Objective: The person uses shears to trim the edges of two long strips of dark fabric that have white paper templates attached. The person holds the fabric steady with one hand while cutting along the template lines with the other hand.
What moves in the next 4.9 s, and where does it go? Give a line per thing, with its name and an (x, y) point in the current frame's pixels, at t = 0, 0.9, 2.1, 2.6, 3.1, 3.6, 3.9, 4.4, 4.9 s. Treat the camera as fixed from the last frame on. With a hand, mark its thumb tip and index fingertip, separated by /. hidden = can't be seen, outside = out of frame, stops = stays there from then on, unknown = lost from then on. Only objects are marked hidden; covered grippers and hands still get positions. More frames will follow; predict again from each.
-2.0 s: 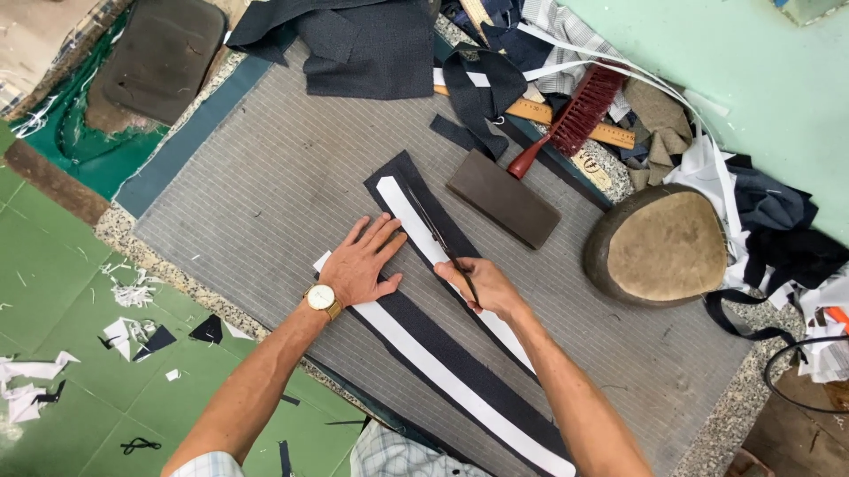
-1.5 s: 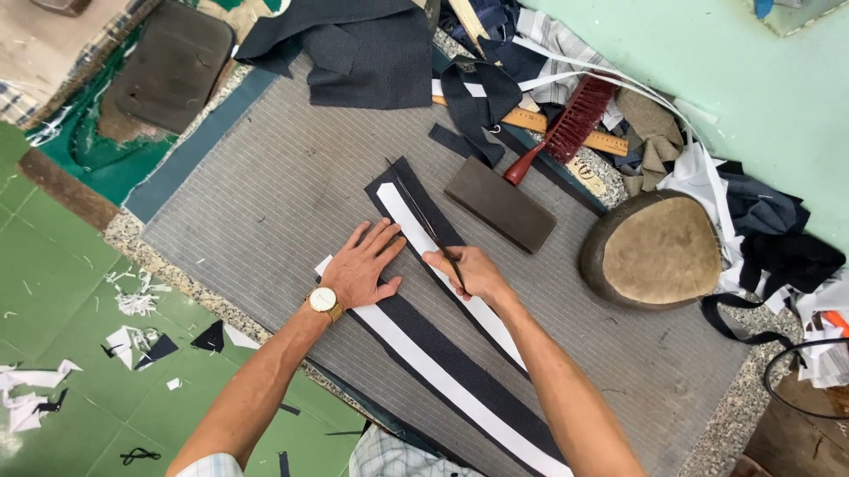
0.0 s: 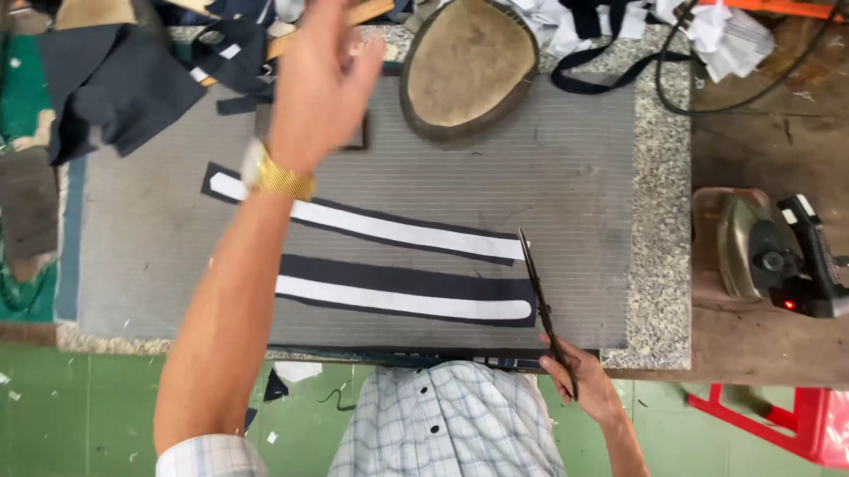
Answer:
large dark tailor's shears: (544, 309) (497, 349) (519, 305) (558, 360) (608, 321) (602, 275) (594, 265) (581, 263) (575, 262)
left hand: (374, 42)/(367, 3) (379, 255)/(376, 227) (380, 256)/(377, 228) (395, 256)/(391, 233) (424, 251)/(412, 235) (427, 249)/(411, 232) stops
right hand: (543, 362)/(541, 337) (488, 384)/(478, 379) (499, 337)/(501, 340) (549, 403)/(542, 385) (638, 349)/(637, 364) (642, 296)/(630, 288) (630, 283)/(617, 274) (623, 283)/(610, 271) (616, 277)/(606, 267)

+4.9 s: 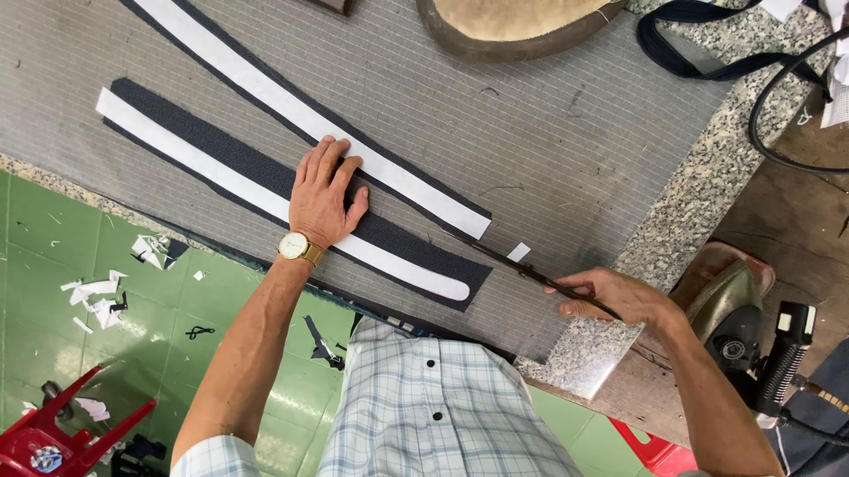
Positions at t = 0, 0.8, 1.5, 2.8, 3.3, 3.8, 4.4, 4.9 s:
large dark tailor's shears: (527, 270) (554, 308) (561, 336) (536, 309) (529, 306) (511, 304) (495, 298) (481, 296)
left hand: (368, 188)/(360, 158) (376, 211)/(367, 179) (411, 313)/(411, 284) (413, 311)/(412, 283) (414, 311)/(410, 284) (415, 310)/(408, 285) (400, 314)/(404, 290) (389, 315)/(397, 292)
right hand: (557, 311)/(556, 288) (580, 362)/(575, 328) (593, 390)/(588, 350) (563, 362)/(563, 324) (549, 362)/(559, 328) (526, 353)/(537, 323) (509, 344)/(527, 314) (497, 344)/(512, 315)

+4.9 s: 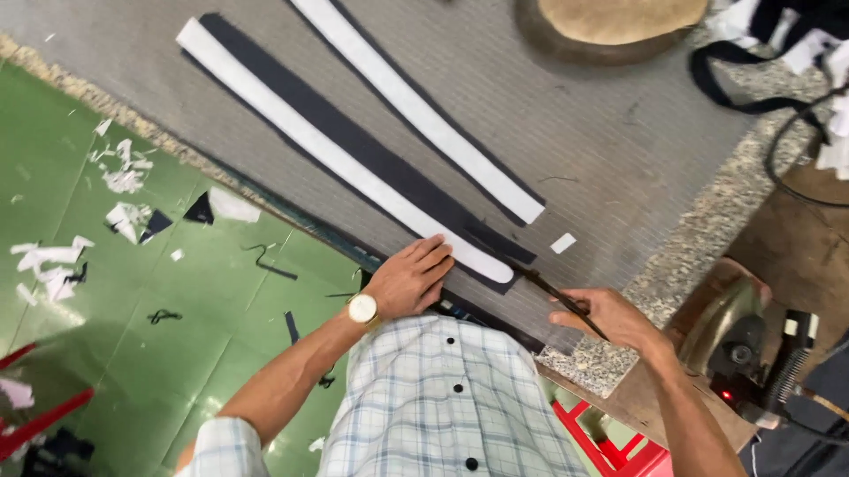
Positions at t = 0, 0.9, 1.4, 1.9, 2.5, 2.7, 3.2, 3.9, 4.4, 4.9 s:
large dark tailor's shears: (532, 276) (534, 274) (520, 268) (510, 265) (494, 256) (483, 251) (474, 245) (455, 231) (438, 217) (409, 196)
left hand: (444, 283)/(453, 262) (402, 251)/(405, 224) (400, 248)/(405, 224) (396, 248)/(403, 224) (391, 246)/(401, 223) (390, 244)/(402, 223) (388, 241)/(400, 222) (385, 238)/(398, 222) stops
right hand: (550, 319)/(557, 298) (551, 322)/(559, 300) (538, 319)/(550, 296) (520, 313)/(531, 289) (505, 307)/(516, 285) (494, 302)/(508, 280) (482, 294)/(492, 278) (458, 278)/(472, 261) (444, 263)/(458, 248) (410, 244)/(433, 229)

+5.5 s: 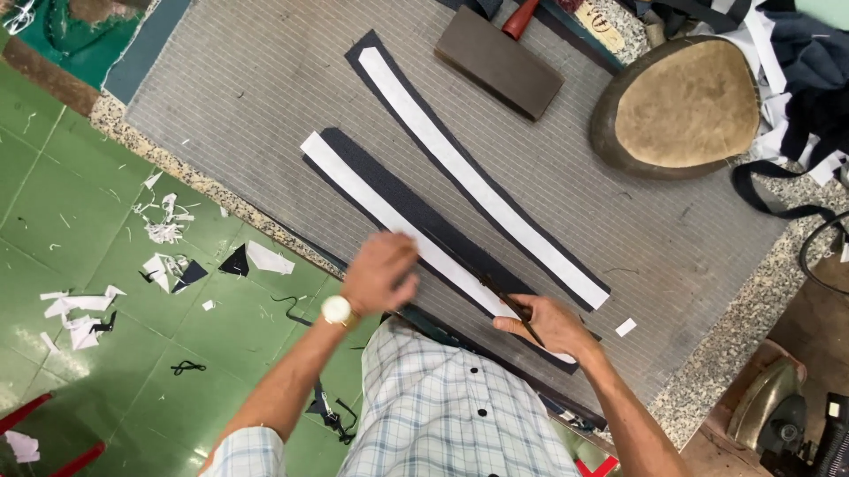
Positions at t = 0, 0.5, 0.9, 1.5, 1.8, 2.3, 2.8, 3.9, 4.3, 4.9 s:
large dark tailor's shears: (488, 282) (479, 276) (460, 259) (443, 245) (441, 244) (420, 228) (404, 213) (379, 192) (436, 207) (643, 373)
long dark fabric offcut: hidden hidden hidden (416, 210) (416, 210) (416, 210) (416, 210) (416, 210) (416, 210) (474, 248)
left hand: (421, 276)/(422, 254) (350, 209)/(343, 182) (349, 208)/(343, 181) (348, 209)/(343, 181) (347, 208)/(343, 180) (346, 207)/(341, 180) (346, 208)/(342, 180) (343, 205)/(340, 178) (343, 198)/(342, 179) (458, 231)/(461, 232)
right hand: (497, 325)/(507, 308) (491, 321)/(498, 308) (464, 304)/(475, 289) (444, 284)/(459, 272) (443, 282)/(455, 271) (423, 267)/(434, 262) (402, 250)/(421, 245) (374, 224)/(394, 224) (438, 254)/(448, 232) (617, 396)/(610, 383)

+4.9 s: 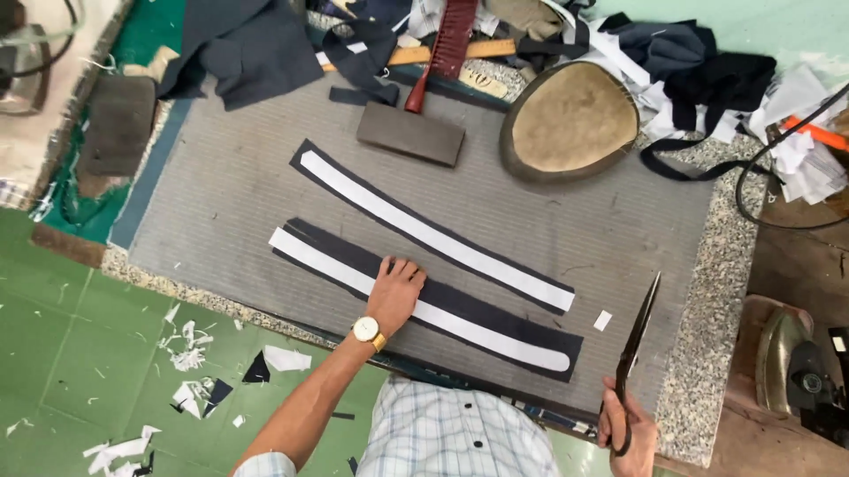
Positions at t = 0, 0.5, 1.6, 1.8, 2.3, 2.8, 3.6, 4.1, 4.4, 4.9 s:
large dark tailor's shears: (626, 360) (596, 297) (560, 319) (542, 310) (521, 300) (520, 307) (449, 331) (443, 336) (413, 316) (383, 293)
dark fabric strip with round-ended white template: (415, 307) (415, 307) (419, 316) (419, 331) outside (262, 202) (287, 221) (290, 221) (297, 224) (300, 224)
long dark fabric offcut: (427, 288) (384, 370) hidden hidden hidden hidden hidden hidden hidden hidden
left hand: (418, 278)/(421, 278) (376, 388)/(378, 391) (370, 304)/(363, 291) (350, 341)/(346, 338) outside (304, 241)/(307, 247) (379, 312)/(386, 325) (374, 304)/(371, 322) (366, 299)/(369, 307) (366, 298)/(370, 307)
right hand: (608, 390)/(602, 381) (588, 335)/(582, 325) (538, 348)/(537, 345) (522, 341)/(522, 338) (507, 345)/(511, 329) (515, 356)/(514, 340) (467, 362)/(458, 354) (463, 368)/(455, 358) (432, 350)/(428, 339) (393, 320)/(406, 311)

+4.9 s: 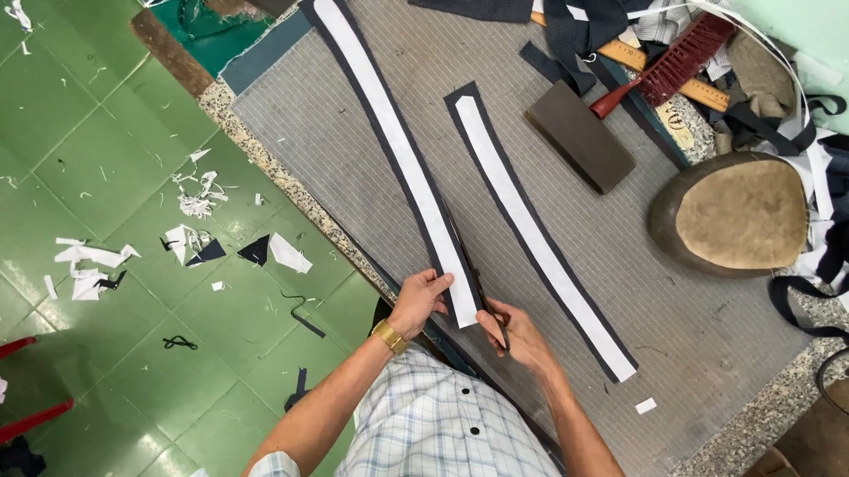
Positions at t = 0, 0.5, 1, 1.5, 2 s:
large dark tailor's shears: (474, 280) (471, 268) (472, 267) (463, 245) (462, 239)
right hand: (478, 314)/(482, 305) (470, 306)/(474, 298) (469, 296)/(473, 300) (456, 270)/(464, 275) (456, 263)/(466, 270)

